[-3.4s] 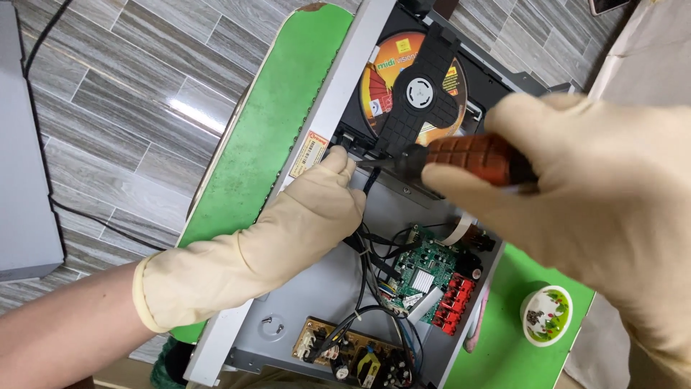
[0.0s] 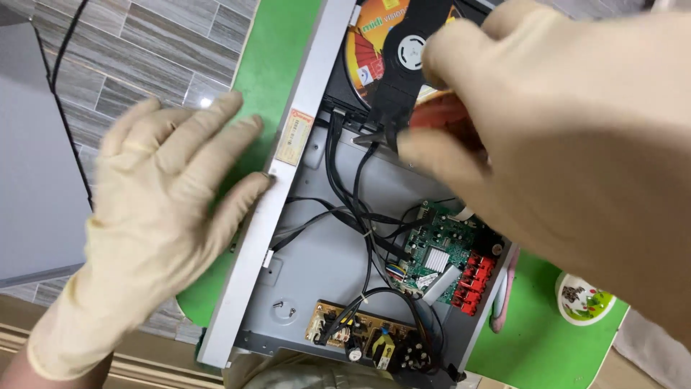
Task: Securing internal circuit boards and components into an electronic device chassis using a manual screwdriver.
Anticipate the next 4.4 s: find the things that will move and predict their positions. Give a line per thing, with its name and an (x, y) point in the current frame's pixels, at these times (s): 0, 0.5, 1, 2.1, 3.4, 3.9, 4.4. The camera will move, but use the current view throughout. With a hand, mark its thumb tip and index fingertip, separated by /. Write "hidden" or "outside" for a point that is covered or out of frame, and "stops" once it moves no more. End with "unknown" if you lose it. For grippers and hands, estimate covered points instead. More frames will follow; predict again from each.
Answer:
red and black handled screwdriver: hidden (425, 122) (430, 128) hidden (437, 157) (631, 265) outside
left hand: (273, 183)/(252, 116) (224, 196)/(233, 171) (226, 195)/(250, 181) (334, 160)/(381, 120) (342, 156)/(329, 159) (341, 162)/(336, 152) (398, 173)/(436, 144)

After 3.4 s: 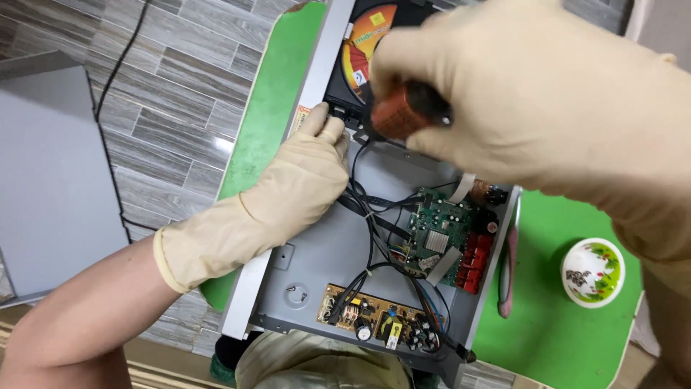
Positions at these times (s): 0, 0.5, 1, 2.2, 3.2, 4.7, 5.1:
red and black handled screwdriver: (395, 115) (565, 190) outside (493, 142) (596, 388) hidden hidden
left hand: (334, 148)/(324, 154) (334, 155)/(330, 149) (381, 154)/(408, 123) (393, 165)/(435, 131) (295, 305)/(291, 297) (304, 291)/(295, 280) (311, 293)/(308, 310)

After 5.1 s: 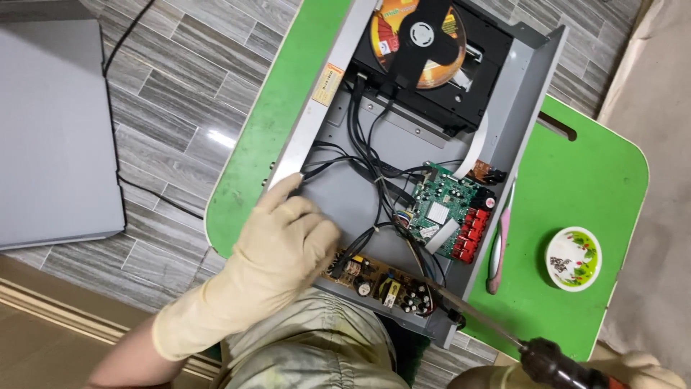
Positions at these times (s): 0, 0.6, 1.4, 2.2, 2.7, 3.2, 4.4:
red and black handled screwdriver: hidden (537, 330) (534, 325) (546, 299) (624, 226) (578, 142) (546, 129)
small metal screw: hidden (376, 260) (380, 256) (393, 262) (471, 174) (457, 127) (445, 124)
left hand: (328, 224)/(322, 241) (370, 244)/(387, 227) (370, 244)/(389, 228) (386, 265)/(399, 236) (366, 234)/(381, 200) (399, 211)/(403, 176) (328, 191)/(325, 134)

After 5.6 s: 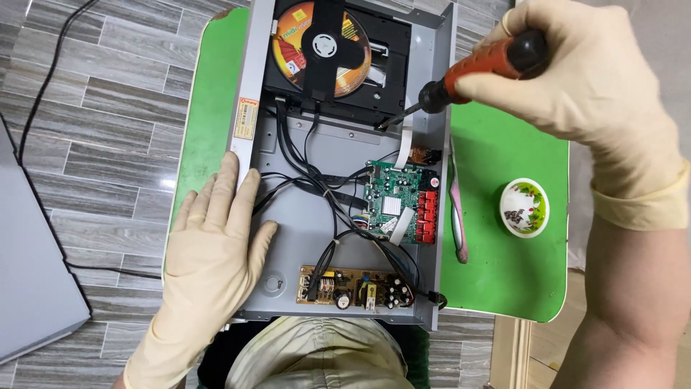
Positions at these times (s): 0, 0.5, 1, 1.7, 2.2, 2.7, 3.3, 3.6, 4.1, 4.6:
red and black handled screwdriver: (453, 86) (457, 80) (453, 81) (445, 79) (462, 81) (461, 79) (462, 70) (461, 63) (448, 75) (453, 96)
small metal screw: (380, 126) (383, 126) (384, 126) (378, 127) (401, 129) (414, 133) hidden hidden hidden (384, 136)
left hand: (276, 225)/(253, 173) (277, 225)/(253, 173) (276, 226)/(253, 176) (275, 224)/(254, 176) (278, 223)/(262, 174) (395, 161)/(385, 107) (461, 100)/(475, 39) (484, 94)/(482, 50) (450, 107)/(458, 67) (319, 124)/(327, 88)
right hand: (462, 85)/(486, 54) (480, 81)/(500, 49) (483, 76)/(488, 50) (463, 49)/(482, 38) (471, 81)/(488, 37) (498, 72)/(481, 23) (474, 74)/(464, 34) (469, 83)/(468, 10) (464, 97)/(447, 34) (456, 90)/(476, 76)

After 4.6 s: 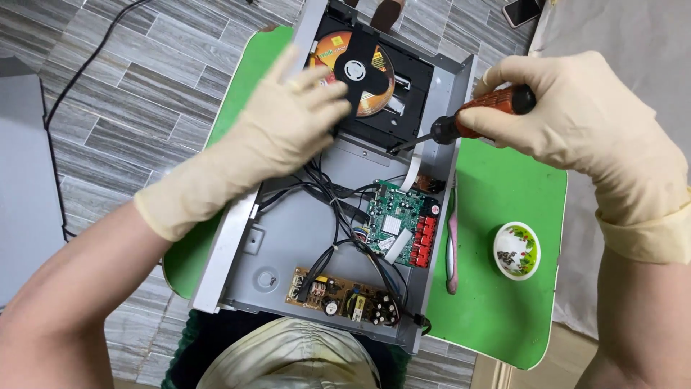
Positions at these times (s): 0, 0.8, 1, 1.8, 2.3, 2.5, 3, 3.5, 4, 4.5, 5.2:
red and black handled screwdriver: (460, 124) (448, 129) (449, 121) (456, 116) (452, 121) (454, 124) (461, 125) (461, 138) (463, 145) (456, 137) (460, 136)
small metal screw: (393, 150) (390, 146) (390, 147) (383, 147) stops
left hand: (334, 133)/(348, 101) (371, 133)/(389, 112) (369, 130)/(387, 113) (382, 132)/(401, 103) (379, 133)/(398, 109) (376, 134)/(394, 112) (379, 134)/(392, 113) (379, 136)/(390, 115) (384, 136)/(397, 111) (381, 135)/(393, 113) (378, 134)/(391, 115)
right hand: (463, 119)/(482, 111) (458, 152)/(469, 110) (457, 132)/(481, 98) (478, 123)/(497, 93) (469, 81)/(494, 95) (471, 108)/(482, 78) (480, 135)/(495, 104) (474, 145)/(477, 125) (479, 148)/(481, 130) (470, 139)/(472, 114) (475, 129)/(490, 112)

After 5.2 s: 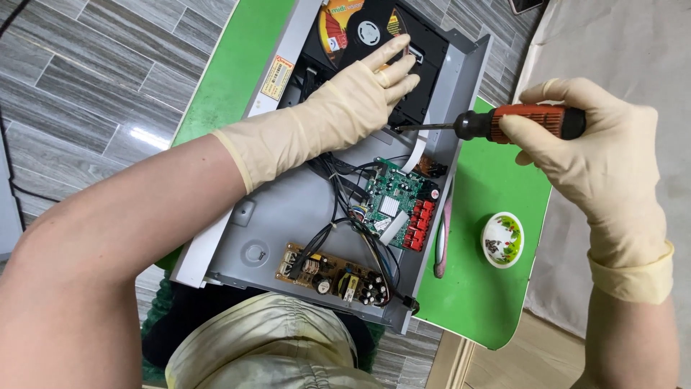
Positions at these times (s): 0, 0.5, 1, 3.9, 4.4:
red and black handled screwdriver: (486, 125) (481, 119) (491, 122) hidden (565, 283)
left hand: (388, 114)/(403, 94) (381, 114)/(393, 100) (396, 109)/(402, 96) (271, 243)/(268, 251) (263, 254)/(259, 256)
right hand: (505, 119)/(521, 103) (490, 117)/(520, 110) (501, 104)/(525, 115) unknown

